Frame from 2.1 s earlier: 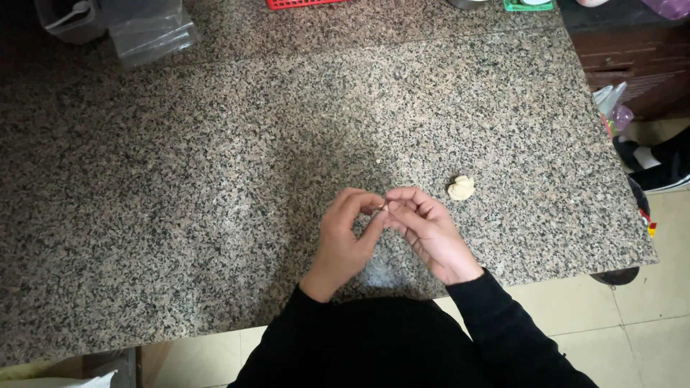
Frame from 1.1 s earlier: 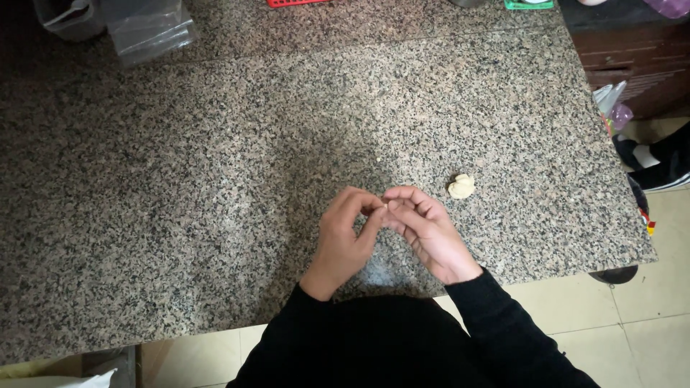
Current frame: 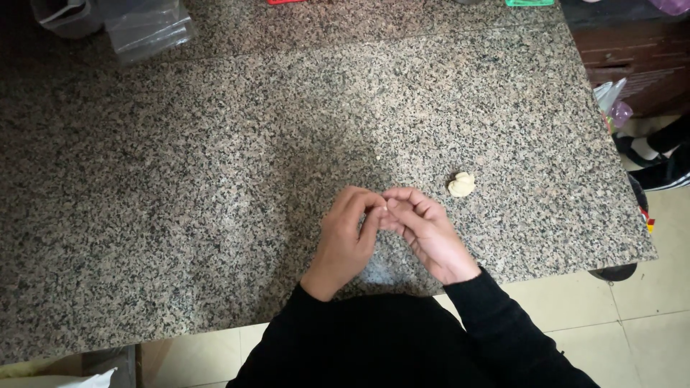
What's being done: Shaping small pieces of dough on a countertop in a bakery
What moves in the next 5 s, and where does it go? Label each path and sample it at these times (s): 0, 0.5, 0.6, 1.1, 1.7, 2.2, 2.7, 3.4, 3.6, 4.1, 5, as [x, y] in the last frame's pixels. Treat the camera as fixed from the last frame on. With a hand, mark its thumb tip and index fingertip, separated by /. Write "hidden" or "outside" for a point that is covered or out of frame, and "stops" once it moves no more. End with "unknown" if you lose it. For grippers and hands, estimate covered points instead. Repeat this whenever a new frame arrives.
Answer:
tiny dough ball: [384, 208] [385, 206] [385, 205] [386, 207] [383, 204] [377, 172] [374, 153] [374, 156] stops
left hand: [379, 205]/[385, 205] [380, 206]/[385, 202] [380, 207]/[384, 206] [384, 211]/[389, 205] [381, 210]/[385, 200] [368, 172]/[364, 170] [373, 163]/[371, 161] [374, 166]/[375, 160] [368, 169]/[372, 155] [390, 206]/[397, 195] [355, 194]/[364, 192]
right hand: [391, 202]/[382, 193] [390, 204]/[384, 193] [390, 204]/[384, 192] [393, 202]/[385, 192] [390, 205]/[384, 193] [398, 201]/[399, 191] [386, 216]/[389, 200] [394, 209]/[390, 206] [406, 207]/[396, 199] [397, 206]/[389, 201] [389, 215]/[381, 212]

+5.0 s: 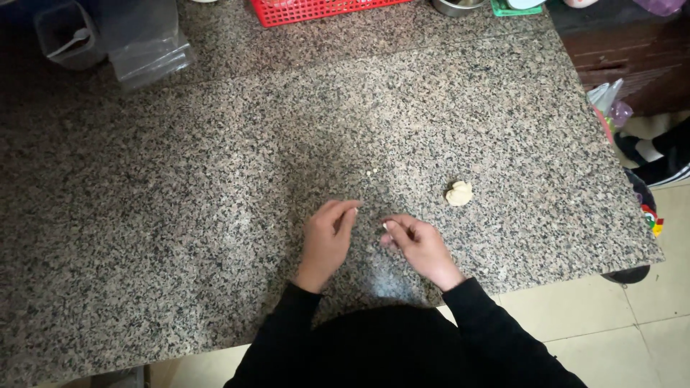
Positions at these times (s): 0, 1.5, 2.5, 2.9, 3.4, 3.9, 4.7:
tiny dough ball: [357, 209] [384, 221] [386, 221] stops
small flat dough scrap: [385, 225] hidden [371, 232] [371, 232] hidden hidden hidden
left hand: [351, 208]/[360, 205] [381, 225]/[386, 217] [384, 225]/[386, 221] [384, 225]/[386, 223] [384, 221]/[387, 216] [386, 224]/[386, 219] [385, 222]/[388, 223]
right hand: [386, 226]/[378, 224] [385, 222]/[383, 215] [391, 219]/[387, 213] [391, 216]/[386, 207] stops

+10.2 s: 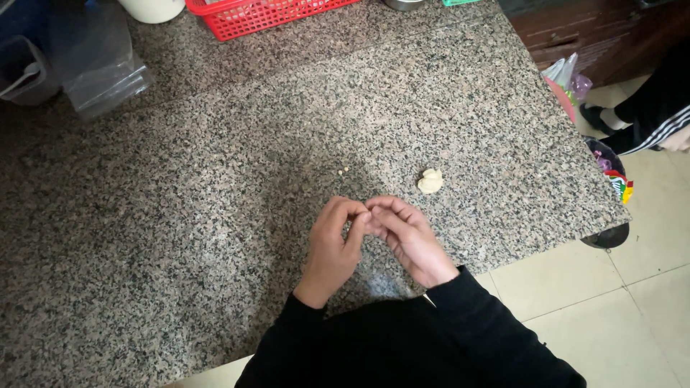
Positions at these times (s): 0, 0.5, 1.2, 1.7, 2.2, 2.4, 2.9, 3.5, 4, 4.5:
tiny dough ball: [369, 212] [368, 213] [368, 214] [367, 213] [350, 194] [345, 188] [336, 176] [334, 174] [334, 174] hidden
left hand: [365, 213]/[365, 218] [362, 213]/[364, 218] [367, 220]/[368, 210] [364, 220]/[366, 203] [327, 191]/[327, 195] [329, 181]/[329, 181] [337, 180]/[335, 176] [338, 189]/[330, 169] [420, 261]/[416, 239] outside
right hand: [376, 207]/[366, 202] [376, 206]/[364, 202] [375, 207]/[366, 201] [374, 211]/[368, 201] [365, 236]/[369, 205] [365, 254]/[368, 206] [363, 260]/[366, 207] [362, 253]/[365, 205] [452, 285]/[444, 266] outside

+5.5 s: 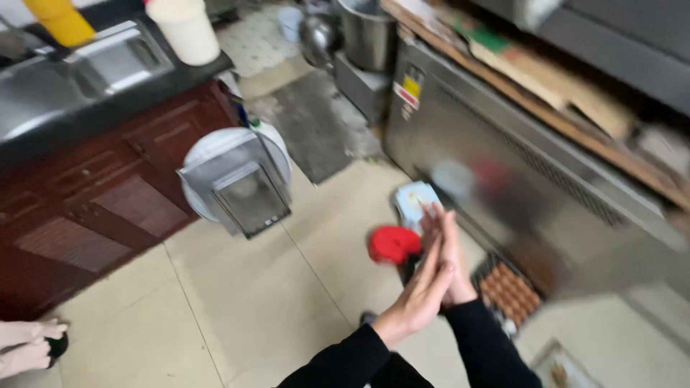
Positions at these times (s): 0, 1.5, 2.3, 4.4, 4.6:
left hand: [452, 265]/[441, 224] outside outside outside outside
right hand: [449, 214]/[429, 203] outside outside unknown

